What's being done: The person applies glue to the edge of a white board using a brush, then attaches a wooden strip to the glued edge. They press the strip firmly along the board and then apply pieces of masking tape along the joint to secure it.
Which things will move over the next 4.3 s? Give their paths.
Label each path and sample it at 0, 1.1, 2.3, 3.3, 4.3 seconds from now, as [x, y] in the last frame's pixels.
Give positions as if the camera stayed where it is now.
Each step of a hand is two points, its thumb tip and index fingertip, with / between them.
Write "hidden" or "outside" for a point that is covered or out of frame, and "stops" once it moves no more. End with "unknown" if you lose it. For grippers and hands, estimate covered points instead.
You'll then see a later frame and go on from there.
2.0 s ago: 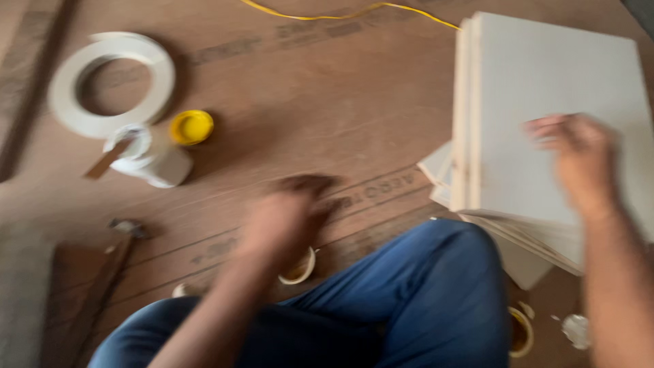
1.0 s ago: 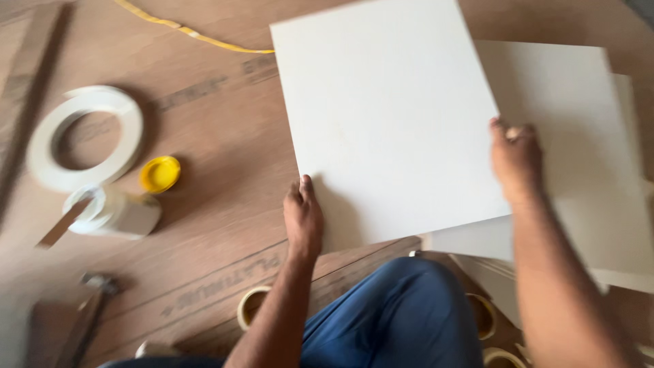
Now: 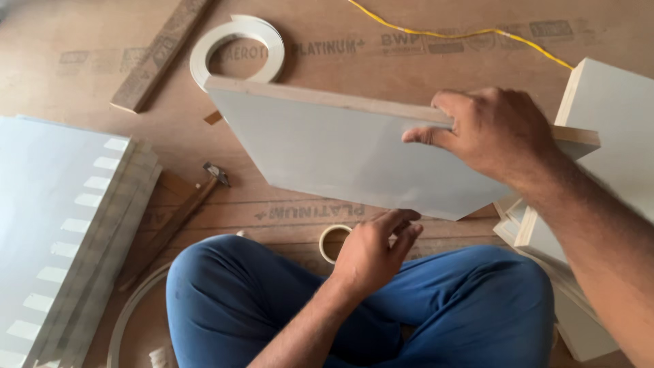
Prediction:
white laminated plywood board: [378, 153] [384, 155] [414, 195] [412, 188] [396, 166]
flat brown glue spreader brush: [214, 118] hidden [237, 108] [220, 126] [171, 94]
left hand: [417, 226]/[415, 214] [261, 116]/[239, 91] [224, 117]/[223, 110] [203, 130]/[208, 128] [179, 123]/[179, 119]
right hand: [407, 145]/[452, 118] [541, 159]/[619, 106] [557, 217]/[559, 206] [561, 212]/[557, 203] [503, 195]/[516, 191]

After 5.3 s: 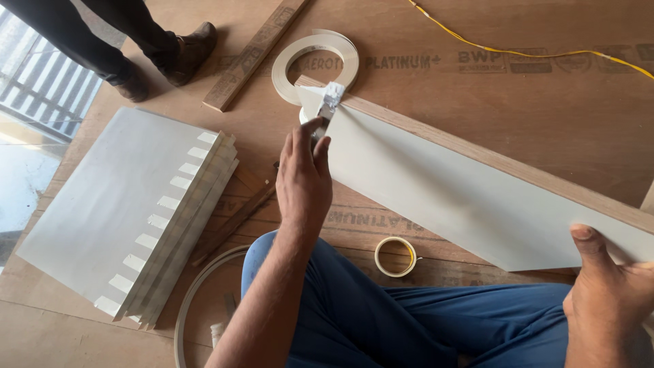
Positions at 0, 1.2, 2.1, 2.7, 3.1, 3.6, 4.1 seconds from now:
white laminated plywood board: [465, 186] [483, 190] [478, 186] [481, 188] [482, 189] [481, 189] [477, 190]
flat brown glue spreader brush: [323, 116] [366, 106] [339, 99] [414, 124] [436, 172] [457, 152] [420, 158]
left hand: [326, 140]/[317, 122] [353, 132]/[363, 119] [325, 133]/[331, 109] [390, 171]/[397, 139] [411, 207]/[417, 174] [438, 189]/[442, 159] [408, 195]/[411, 162]
right hand: [572, 226]/[599, 218] [583, 225]/[628, 207] [579, 224]/[622, 206] [579, 226]/[625, 205] [577, 225]/[616, 211] [570, 224]/[609, 212] [578, 227]/[614, 215]

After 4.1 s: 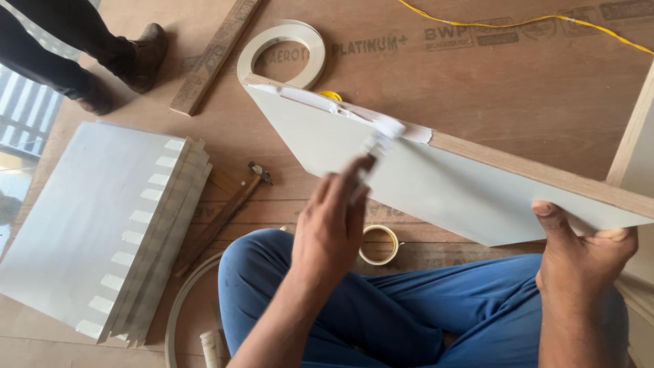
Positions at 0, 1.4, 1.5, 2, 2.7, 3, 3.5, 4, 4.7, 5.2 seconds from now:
white laminated plywood board: [439, 174] [431, 177] [430, 177] [427, 173] [431, 174] [431, 175] [433, 177] [430, 173] [427, 171] [424, 173]
flat brown glue spreader brush: [373, 149] [223, 69] [240, 74] [336, 105] [256, 94] [254, 85] [296, 150] [247, 102] [247, 89] [340, 117]
left hand: [366, 188]/[363, 154] [211, 89]/[214, 72] [220, 107]/[224, 90] [325, 138]/[326, 110] [246, 125]/[244, 97] [257, 124]/[243, 94] [297, 177]/[294, 147] [262, 118]/[257, 115] [244, 119]/[238, 100] [319, 158]/[322, 127]
right hand: [538, 201]/[573, 184] [535, 208]/[587, 180] [535, 208]/[590, 178] [532, 204]/[579, 181] [534, 207]/[574, 189] [533, 203]/[563, 192] [543, 206]/[563, 197] [537, 201]/[566, 188] [533, 199]/[564, 186] [531, 204]/[575, 182]

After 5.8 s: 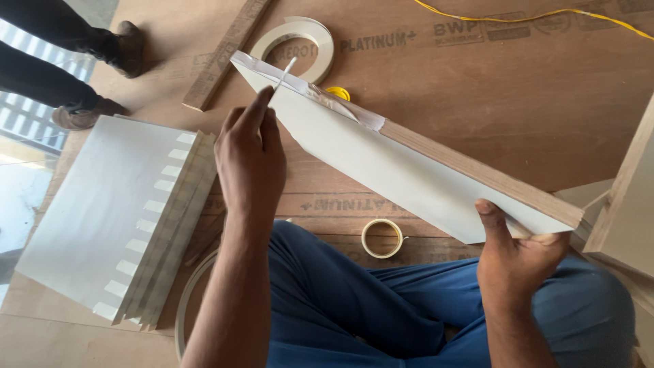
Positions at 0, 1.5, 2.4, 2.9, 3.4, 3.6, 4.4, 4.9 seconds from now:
white laminated plywood board: [393, 164] [378, 158] [378, 161] [385, 168] [378, 159] [372, 164] [362, 162] [363, 160]
flat brown glue spreader brush: [281, 81] [432, 156] [526, 232] [400, 148] [561, 224] [553, 262] [520, 201] [611, 260]
left hand: [268, 110]/[268, 85] [399, 213]/[412, 171] [483, 288]/[506, 234] [380, 192]/[386, 147] [504, 292]/[541, 242] [496, 309]/[528, 265] [483, 251]/[509, 205] [546, 314]/[579, 264]
right hand: [480, 204]/[506, 200] [474, 205]/[505, 197] [466, 212]/[490, 209] [470, 215]/[491, 208] [472, 220]/[507, 214] [466, 216]/[496, 215] [463, 220]/[489, 210] [470, 248]/[491, 227]

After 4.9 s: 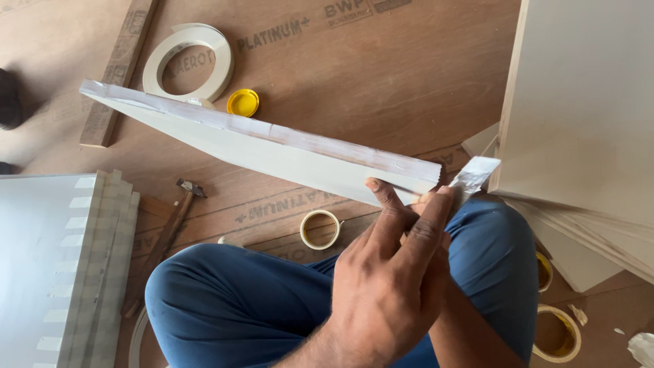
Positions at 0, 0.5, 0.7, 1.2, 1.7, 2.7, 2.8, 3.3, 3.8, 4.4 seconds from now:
white laminated plywood board: [266, 148] [273, 148] [266, 144] [289, 150] [287, 153] [289, 155] [286, 154] [282, 148] [282, 148] [269, 146]
flat brown glue spreader brush: [466, 182] [378, 188] [290, 135] [257, 124] [229, 110] [239, 127] [206, 109] [310, 137] [351, 171] [326, 123]
left hand: [433, 244]/[441, 192] [358, 238]/[360, 199] [282, 194]/[274, 153] [265, 177]/[253, 140] [249, 163]/[224, 124] [214, 170]/[226, 131] [190, 151]/[196, 114] [291, 202]/[293, 152] [317, 222]/[311, 172] [331, 201]/[317, 145]
right hand: [383, 205]/[397, 181] [378, 177]/[392, 161] [375, 178]/[393, 165] [373, 175]/[393, 159] [375, 176]/[403, 157] [374, 178]/[398, 161] [375, 178]/[400, 159] [376, 176]/[397, 162] [375, 171]/[397, 157] [371, 177]/[389, 164]

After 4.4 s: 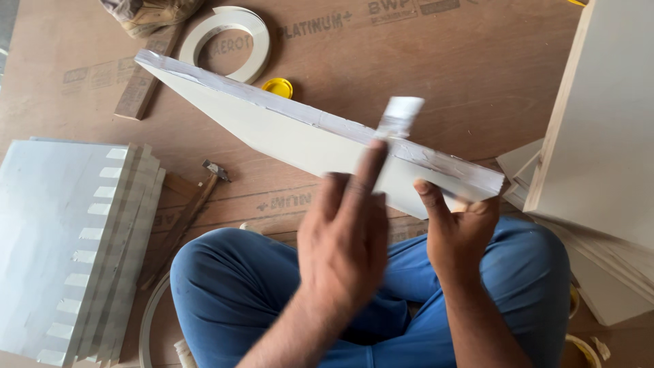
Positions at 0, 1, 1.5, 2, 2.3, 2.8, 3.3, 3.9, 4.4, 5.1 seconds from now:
white laminated plywood board: [317, 141] [307, 137] [311, 146] [324, 148] [343, 155] stops
flat brown glue spreader brush: [392, 126] [396, 135] [495, 199] [395, 178] [295, 117] [155, 70] [137, 77] [139, 78] [237, 104] [135, 65]
left hand: [383, 206]/[381, 148] [370, 187]/[384, 136] [442, 266]/[461, 217] [352, 229]/[363, 182] [270, 167]/[277, 128] [142, 120]/[148, 89] [126, 109]/[124, 85] [129, 117]/[129, 89] [211, 145]/[221, 125] [123, 100]/[128, 74]
right hand: [419, 186]/[439, 175] [415, 187]/[429, 179] [413, 186]/[431, 178] [421, 187]/[443, 174] [425, 187]/[448, 176] [429, 190]/[455, 175] [430, 190]/[458, 174] [431, 190]/[462, 171] [430, 191]/[456, 174] [431, 187]/[458, 169]

